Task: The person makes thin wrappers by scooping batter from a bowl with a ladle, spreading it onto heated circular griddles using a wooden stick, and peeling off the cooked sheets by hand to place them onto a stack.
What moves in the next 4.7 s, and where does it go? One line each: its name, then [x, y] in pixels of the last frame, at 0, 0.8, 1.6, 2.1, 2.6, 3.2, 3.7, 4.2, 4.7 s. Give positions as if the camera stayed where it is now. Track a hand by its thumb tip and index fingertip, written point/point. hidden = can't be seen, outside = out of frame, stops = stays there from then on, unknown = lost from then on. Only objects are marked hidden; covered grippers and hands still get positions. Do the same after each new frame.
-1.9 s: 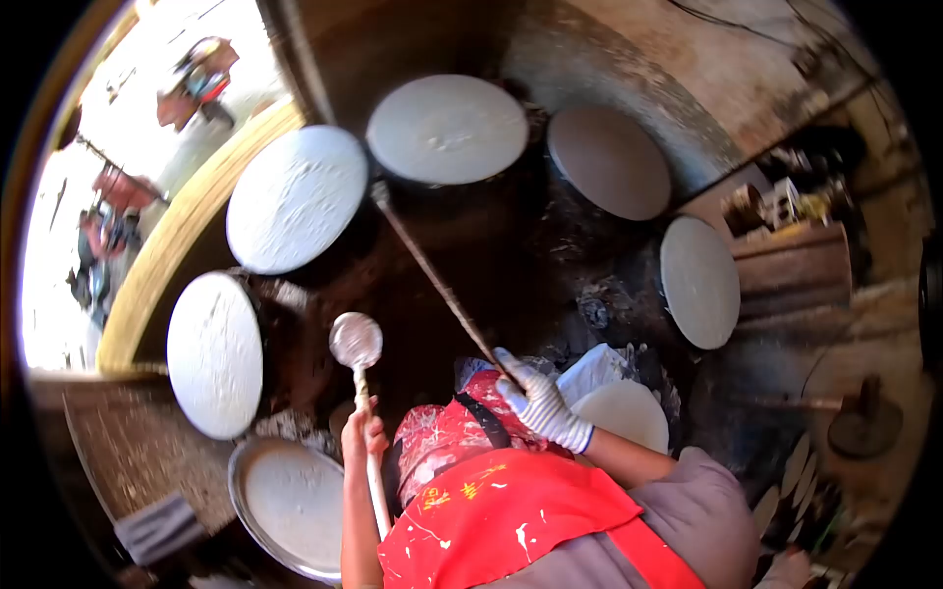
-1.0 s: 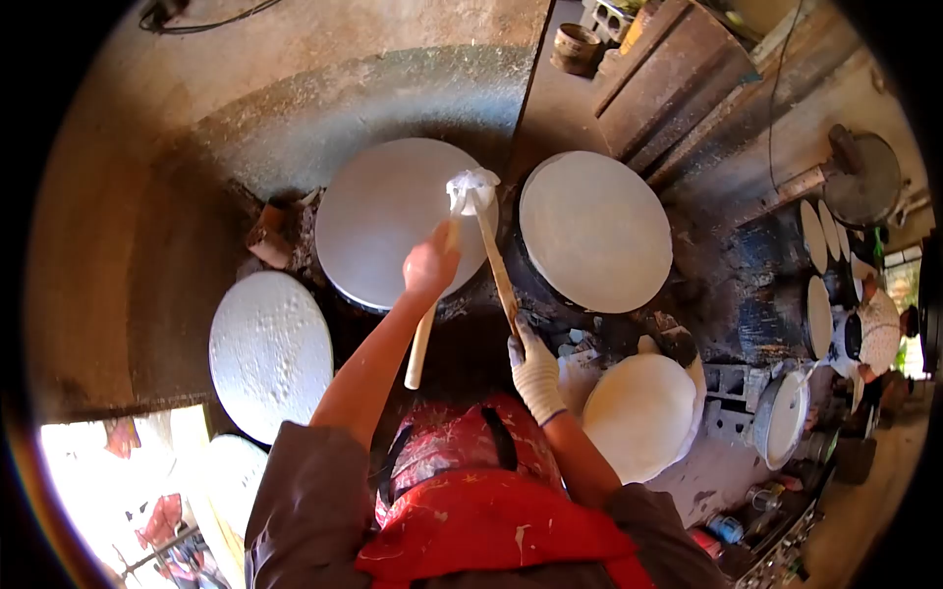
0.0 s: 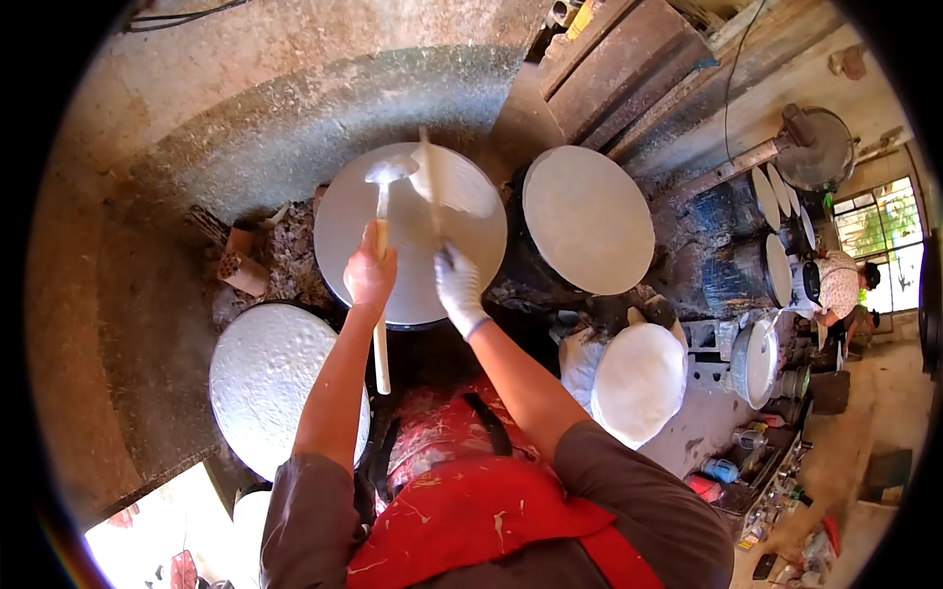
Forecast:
long-handled metal ladle: [382, 239] [358, 270] [344, 296] [347, 313] [357, 337] [358, 361] [369, 371] [410, 397] [378, 430]
wooden spreading stick: [433, 199] [433, 212] [453, 188] [434, 185] [406, 199] [410, 236] [428, 262] [471, 241] [397, 358]
left hand: [387, 251]/[377, 221] [365, 271]/[355, 249] [352, 289]/[352, 285] [354, 312]/[354, 311] [359, 336]/[361, 336] [364, 361]/[363, 356] [370, 367]/[372, 365] [422, 398]/[418, 389] [386, 443]/[381, 417]
right hand: [444, 263]/[448, 248] [446, 272]/[448, 259] [478, 239]/[471, 231] [476, 217]/[467, 212] [464, 212]/[453, 206] [456, 220]/[445, 218] [484, 237]/[469, 234] [534, 260]/[522, 249] [413, 380]/[401, 368]

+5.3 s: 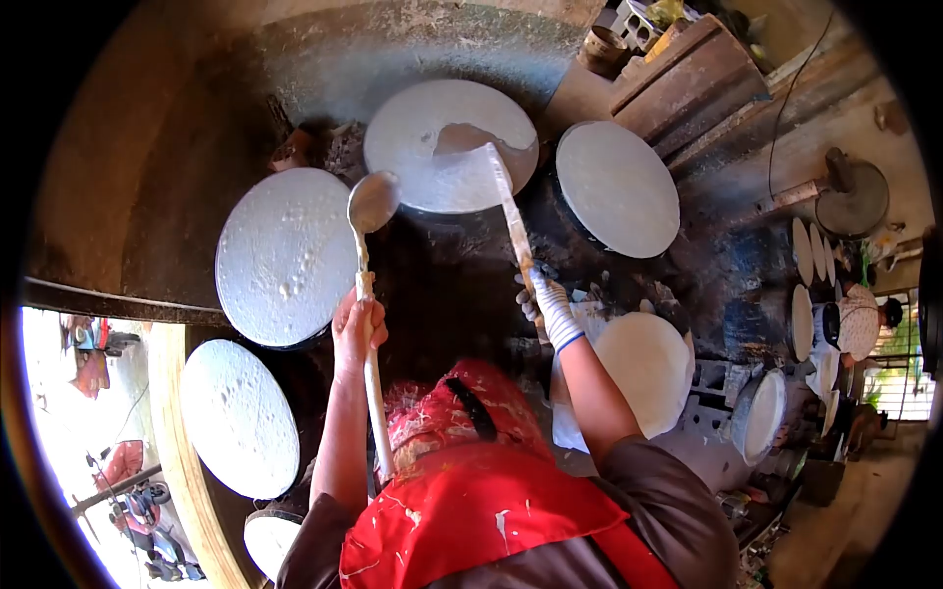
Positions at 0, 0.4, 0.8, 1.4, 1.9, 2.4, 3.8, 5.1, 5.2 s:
long-handled metal ladle: [364, 287] [388, 275] [426, 263] [434, 253] [383, 250] [400, 243] [391, 254] [419, 227] [436, 233]
wooden spreading stick: [514, 224] [505, 214] [515, 199] [526, 211] [528, 134] [534, 169] [493, 153] [506, 220] [488, 228]
left hand: [367, 297]/[373, 279] [391, 281]/[393, 267] [430, 265]/[430, 253] [431, 252]/[438, 240] [378, 258]/[391, 243] [392, 254]/[404, 240] [381, 262]/[397, 248] [421, 206]/[427, 211] [435, 206]/[441, 213]
right hand: [523, 271]/[510, 281] [537, 255]/[528, 279] [562, 223]/[558, 247] [576, 241]/[569, 262] [547, 175]/[549, 186] [538, 200]/[541, 183] [511, 196]/[511, 183] [543, 246]/[526, 250] [514, 259]/[500, 256]

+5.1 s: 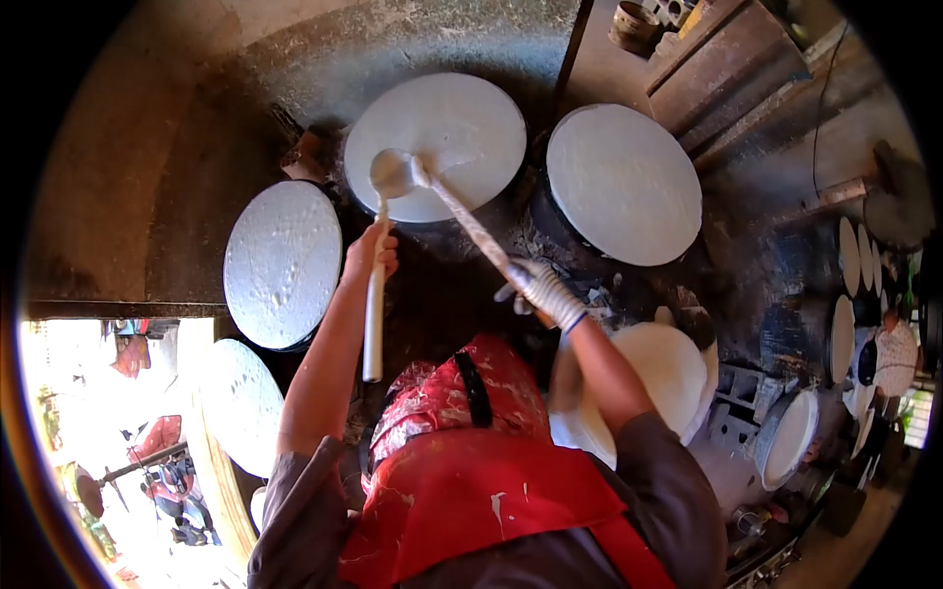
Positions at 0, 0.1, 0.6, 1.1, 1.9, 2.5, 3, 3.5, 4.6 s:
long-handled metal ladle: [380, 243] [394, 249] [306, 208] [279, 284] [357, 261] [428, 307] [435, 386] [457, 365] [385, 494]
wooden spreading stick: [474, 230] [455, 239] [435, 246] [501, 206] [554, 206] [460, 246] [418, 390] [432, 373] [375, 505]
left hand: [380, 221]/[389, 225] [391, 222]/[399, 229] [302, 185]/[314, 178] [272, 281]/[289, 263] [345, 265]/[375, 246] [415, 305]/[438, 293] [434, 410]/[447, 393] [459, 391]/[465, 378] [403, 515]/[398, 483]
right hand: [512, 259]/[502, 260] [480, 274]/[472, 268] [470, 303]/[468, 281] [515, 269]/[518, 239] [550, 284]/[571, 262] [503, 326]/[505, 337] [506, 330]/[495, 345] [555, 265]/[553, 267] [447, 515]/[441, 511]

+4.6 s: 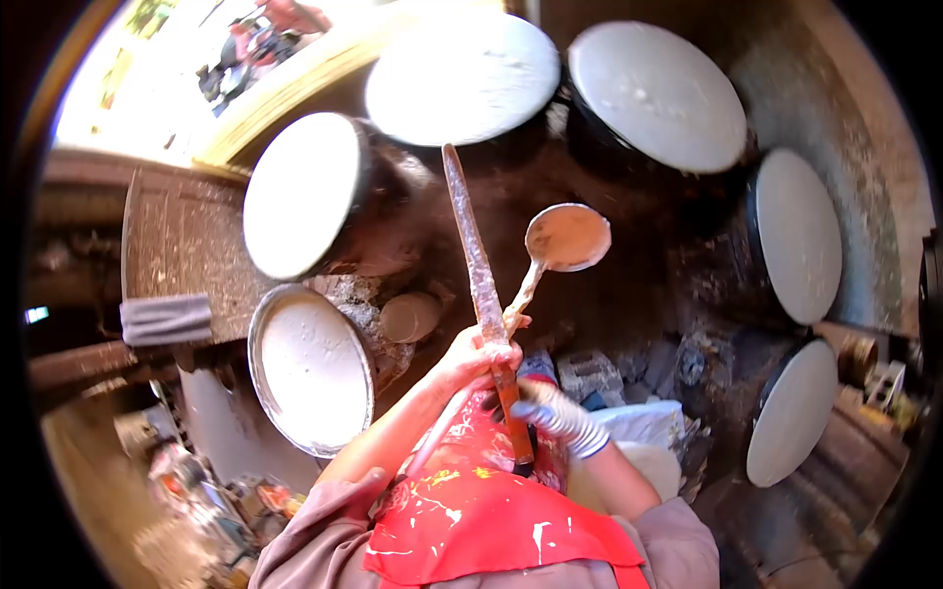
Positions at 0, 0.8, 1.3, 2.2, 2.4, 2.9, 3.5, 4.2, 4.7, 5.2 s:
long-handled metal ladle: [513, 312] [301, 412] [296, 405] [341, 412] [332, 413] [326, 415] [405, 365] [650, 346] [673, 339] [692, 347]
wooden spreading stick: [485, 302] [296, 346] [343, 384] [392, 342] [396, 337] [431, 351] [501, 376] [629, 361] [655, 353] [677, 357]
left hand: [509, 354]/[526, 320] [297, 415]/[308, 402] [296, 407]/[304, 398] [332, 404]/[340, 398] [325, 407]/[333, 398] [319, 411]/[330, 399] [396, 368]/[417, 363] [639, 362]/[645, 351] [669, 349]/[666, 343] [690, 353]/[685, 349]
right hand: [513, 401]/[496, 386] [331, 437]/[337, 435] [382, 445]/[392, 443] [400, 357]/[402, 362] [403, 352]/[406, 358] [403, 345]/[400, 350] [491, 433]/[477, 433] [750, 426]/[784, 422] [784, 468]/[786, 481] [777, 476]/[774, 477]

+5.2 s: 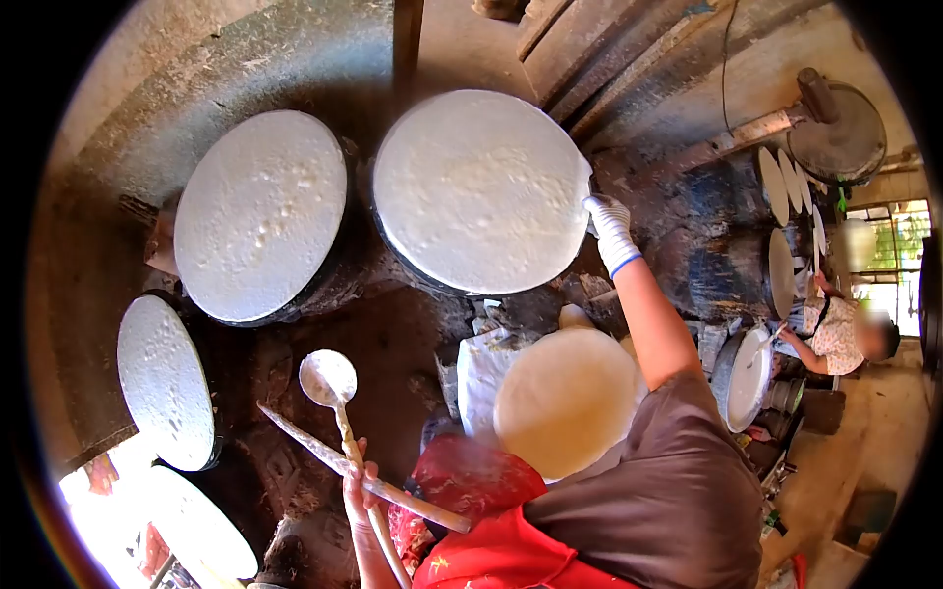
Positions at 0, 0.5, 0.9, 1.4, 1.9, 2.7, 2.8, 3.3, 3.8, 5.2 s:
long-handled metal ladle: [351, 446] [352, 446] [349, 459] [345, 497] [352, 514] [356, 525] [339, 538] outside outside outside
wooden spreading stick: [358, 476] [359, 474] [359, 487] [354, 519] [362, 538] [351, 543] [328, 566] outside outside outside
thin round white wrapper: [482, 191] [487, 188] [507, 192] [662, 359] [586, 433] [562, 408] stops
left hand: [351, 468]/[358, 443] [351, 465]/[358, 440] [346, 477]/[359, 452] [342, 510]/[354, 485] [350, 526]/[360, 504] [363, 548]/[362, 516] [354, 572]/[359, 543] outside outside outside
right hand: [582, 199]/[584, 197] [582, 165]/[575, 166] [588, 194]/[583, 186] [738, 319]/[736, 311] [550, 453]/[557, 435] [419, 574]/[417, 570] outside outside outside outside

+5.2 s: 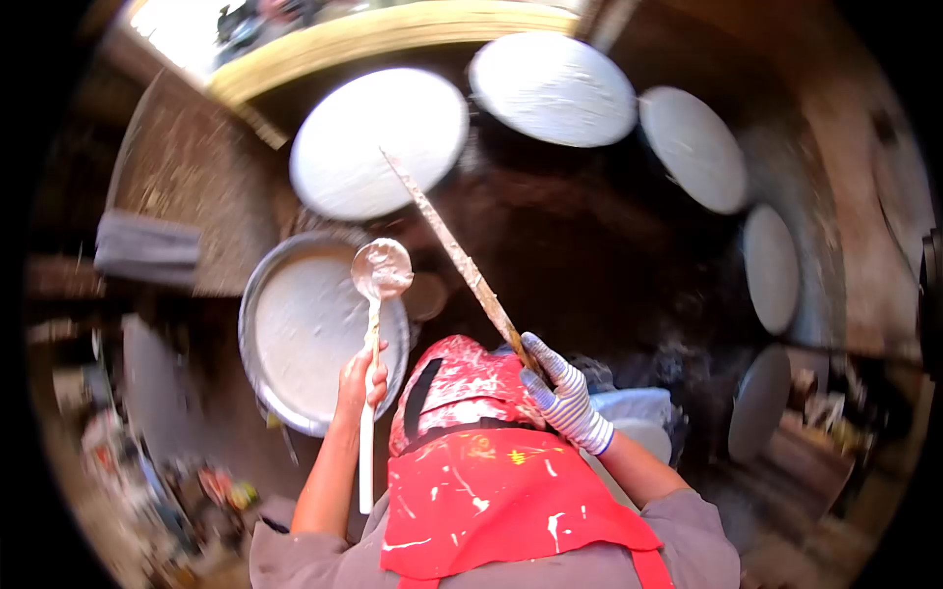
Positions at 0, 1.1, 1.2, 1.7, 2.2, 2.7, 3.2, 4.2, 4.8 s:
long-handled metal ladle: [373, 342] [756, 437] [754, 434] [764, 420] [787, 412] [790, 391] [791, 381] [786, 365] [785, 354]
wooden spreading stick: [464, 267] [745, 455] [751, 456] [742, 439] [739, 447] [753, 446] [754, 444] [770, 410] [774, 404]
left hand: [369, 351]/[386, 349] [760, 446]/[759, 446] [759, 444]/[759, 444] [764, 423]/[771, 429] [784, 414]/[790, 420] [789, 394]/[795, 395] [790, 386]/[795, 386] [789, 371]/[785, 371] [790, 354]/[784, 356]
right hand: [527, 379]/[533, 342] [711, 463]/[718, 468] [723, 454]/[726, 460] [724, 425]/[723, 436] [727, 419]/[726, 430] [746, 419]/[742, 428] [745, 419]/[742, 428] [747, 421]/[748, 420] [751, 430]/[752, 428]

